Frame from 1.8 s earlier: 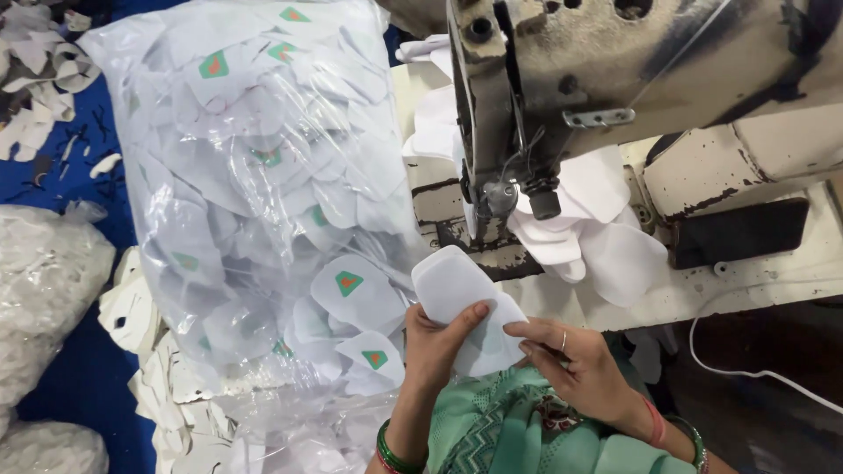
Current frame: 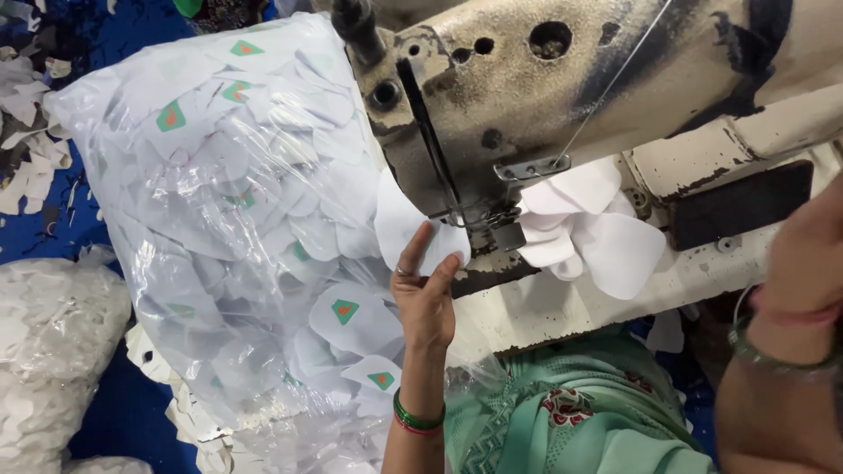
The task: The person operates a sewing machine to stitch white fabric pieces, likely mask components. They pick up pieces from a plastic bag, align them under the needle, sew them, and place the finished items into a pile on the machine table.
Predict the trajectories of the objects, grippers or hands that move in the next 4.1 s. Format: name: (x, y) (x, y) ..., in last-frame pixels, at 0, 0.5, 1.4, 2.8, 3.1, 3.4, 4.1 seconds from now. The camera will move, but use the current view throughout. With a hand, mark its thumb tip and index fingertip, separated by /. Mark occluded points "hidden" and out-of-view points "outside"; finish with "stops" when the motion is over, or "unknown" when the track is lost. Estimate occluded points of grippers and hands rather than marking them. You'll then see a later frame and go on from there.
layered white fabric piece with faint green logo: (415, 230) (394, 224) (404, 259) (415, 255) (422, 255) (425, 252) (416, 240)
left hand: (455, 262)/(430, 228) (451, 246)/(417, 216) (438, 276)/(412, 238) (452, 304)/(412, 271) (436, 300)/(408, 281) (456, 301)/(435, 291) (453, 282)/(434, 269)

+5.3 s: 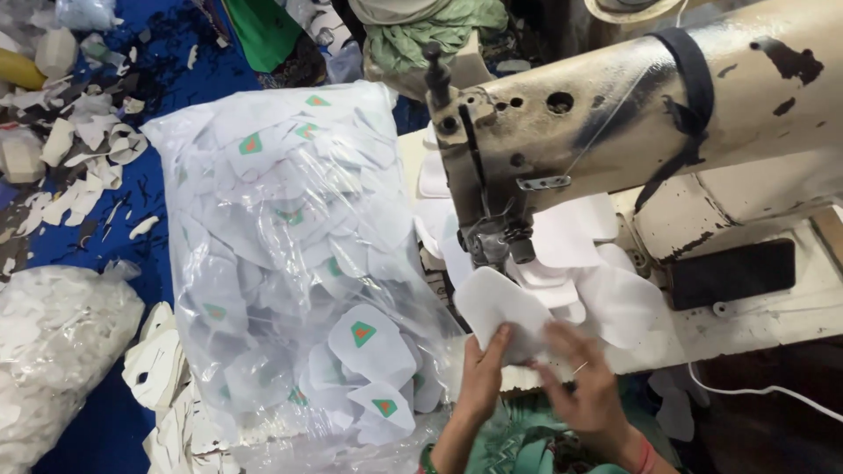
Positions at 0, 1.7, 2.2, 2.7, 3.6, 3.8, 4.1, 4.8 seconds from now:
plain white fabric pad: (503, 313) (507, 350) (507, 365) (498, 409) (506, 374) (567, 347) (557, 345) (596, 316)
white fabric piece with green-orange logo: (382, 409) hidden (340, 387) (345, 405) (487, 402) (526, 358) (532, 364) (481, 345)
right hand: (531, 375)/(534, 343) (534, 370)/(530, 365) (533, 375)/(527, 368) (525, 413)/(518, 398) (537, 375)/(521, 366) (588, 350)/(578, 342) (586, 349)/(574, 337) (598, 337)/(594, 331)

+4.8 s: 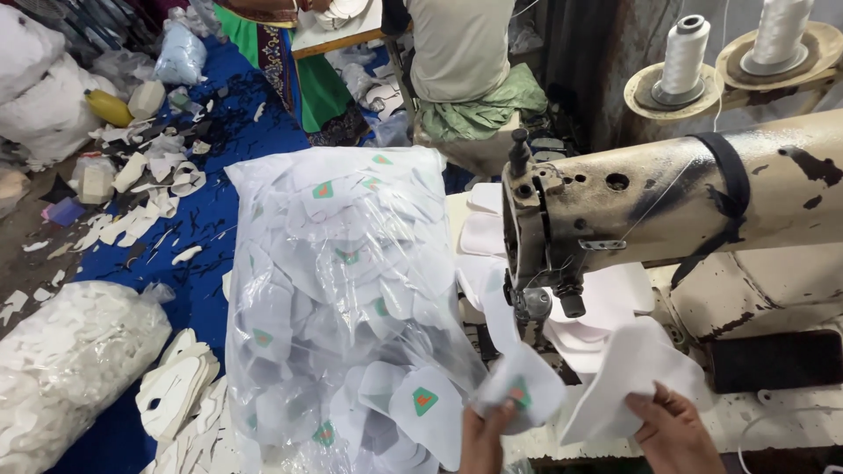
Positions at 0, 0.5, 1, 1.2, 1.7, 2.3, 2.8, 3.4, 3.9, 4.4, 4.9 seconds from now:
plain white fabric pad: (628, 379) (586, 377) (579, 374) (570, 378) (559, 376) (555, 383) (557, 391) (549, 394) (543, 390) (528, 406) (517, 402)
white fabric piece with green-orange logo: (519, 390) (518, 371) (562, 391) (560, 390) (549, 382) (583, 428) (552, 429) (539, 403) (536, 396) (529, 409) (518, 406)
left hand: (516, 406)/(520, 379) (512, 388)/(495, 361) (556, 408)/(546, 374) (552, 407)/(542, 376) (540, 401)/(528, 371) (557, 436)/(553, 376) (522, 409)/(520, 395) (546, 412)/(516, 353) (543, 403)/(519, 352) (533, 404)/(531, 392) (531, 400)/(528, 390)
right hand: (631, 402)/(626, 395) (611, 401)/(606, 384) (604, 405)/(590, 390) (607, 398)/(589, 390) (608, 387)/(566, 388) (581, 422)/(566, 398) (591, 410)/(574, 401) (589, 409)/(565, 392) (568, 417)/(549, 396) (566, 425)/(553, 409) (562, 435)/(551, 393)

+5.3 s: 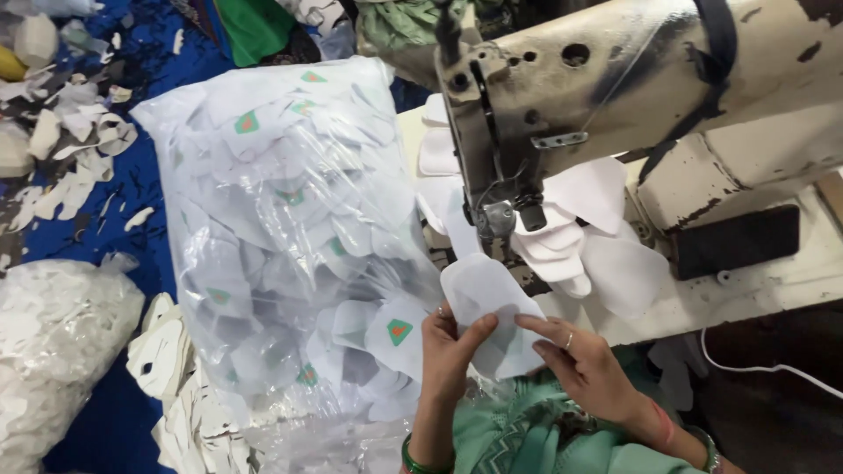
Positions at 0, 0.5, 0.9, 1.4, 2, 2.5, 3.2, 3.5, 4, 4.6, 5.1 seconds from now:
white fabric piece with green-orange logo: (493, 317) (486, 328) (488, 329) (497, 329) (467, 284) (444, 254) (440, 242) (441, 233) (436, 238) (425, 238) (425, 252)
left hand: (495, 320)/(491, 308) (498, 317)/(489, 305) (499, 320)/(493, 310) (505, 317)/(503, 307) (469, 267)/(469, 263) (441, 238)/(440, 234) (459, 260)/(445, 235) (467, 266)/(448, 237) (472, 257)/(444, 224) (475, 271)/(426, 231) (442, 279)/(432, 253)
right hand: (539, 347)/(521, 319) (542, 356)/(523, 323) (536, 359)/(520, 327) (551, 359)/(531, 334) (515, 305)/(499, 282) (486, 279)/(473, 258) (678, 222)/(673, 205) (753, 181)/(784, 166) (589, 271)/(595, 249) (507, 295)/(501, 281) (470, 264)/(467, 266)

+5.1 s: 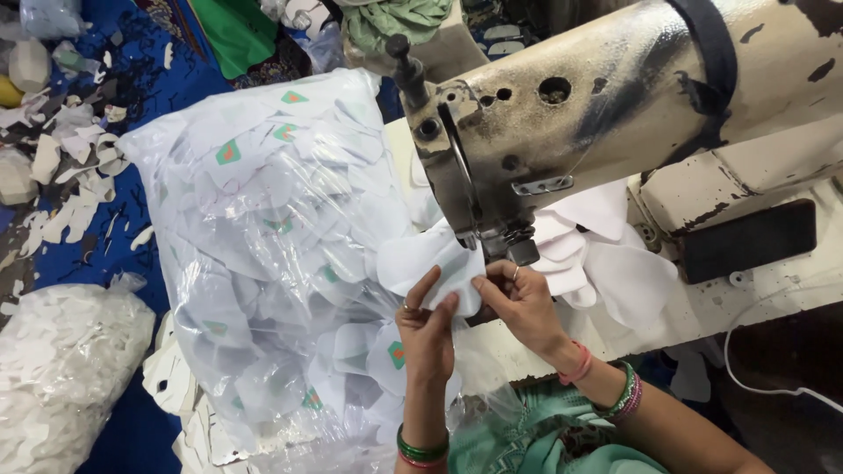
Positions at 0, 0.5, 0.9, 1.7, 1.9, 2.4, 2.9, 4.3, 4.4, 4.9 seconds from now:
white fabric piece with green-orange logo: (429, 270) (432, 262) (425, 253) (440, 282) (440, 282) (439, 264) (434, 256) (427, 260) stops
plain white fabric pad: hidden hidden hidden hidden hidden hidden hidden (554, 304) (558, 311) (541, 328)
white fabric piece with green-orange logo: (393, 359) (393, 359) (393, 359) (393, 359) (393, 359) (393, 359) (393, 359) (393, 359) (393, 359) (407, 368)
left hand: (450, 297)/(438, 269) (471, 287)/(450, 251) (467, 267)/(438, 234) (451, 325)/(428, 305) (470, 326)/(437, 290) (478, 305)/(446, 261) (455, 297)/(434, 267) (341, 397)/(334, 377) (365, 392)/(357, 371) (401, 384)/(401, 368)
right hand: (478, 282)/(475, 283) (484, 274)/(483, 280) (491, 281)/(485, 283) (481, 276)/(473, 284) (484, 272)/(478, 275) (775, 187)/(768, 168) (778, 200)/(784, 186) (586, 333)/(579, 318) (578, 336)/(572, 320) (568, 348)/(562, 336)

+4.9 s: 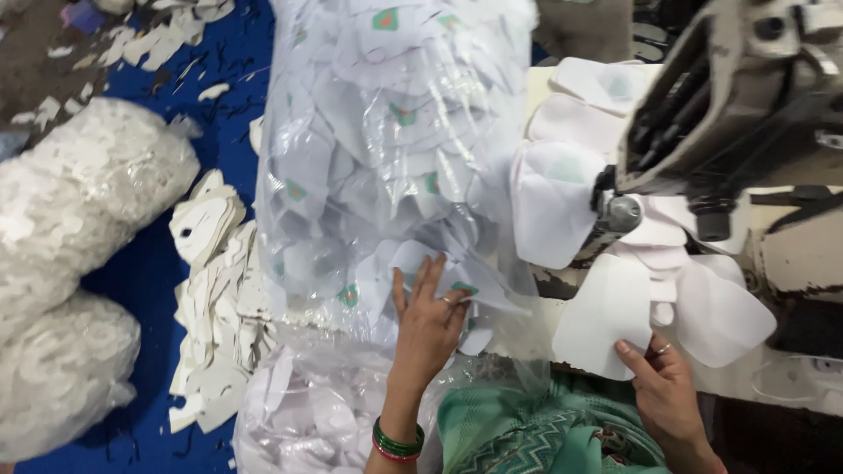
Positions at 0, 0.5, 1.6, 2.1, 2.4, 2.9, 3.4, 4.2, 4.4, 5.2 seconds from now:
plain white fabric pad: (605, 316) (605, 311) (579, 313) (561, 275) hidden hidden hidden hidden hidden hidden
white fabric piece with green-orange logo: (474, 292) (600, 315) (581, 320) (562, 280) (546, 227) (553, 214) (559, 198) (551, 196) (548, 193) (535, 211)
left hand: (462, 305)/(467, 291) (582, 316)/(574, 279) (593, 307)/(587, 299) (569, 259)/(566, 253) (551, 203)/(549, 198) (587, 289)/(560, 232) (580, 241)/(568, 206) (585, 232)/(565, 190) (586, 229)/(566, 185) (539, 238)/(535, 213)
right hand: (626, 344)/(622, 331) (640, 347)/(618, 324) (627, 365)/(633, 313) (613, 326)/(600, 294) (591, 266)/(579, 239) (583, 265)/(576, 236) outside (634, 340)/(637, 319) (625, 341)/(628, 322) (571, 249)/(565, 256)

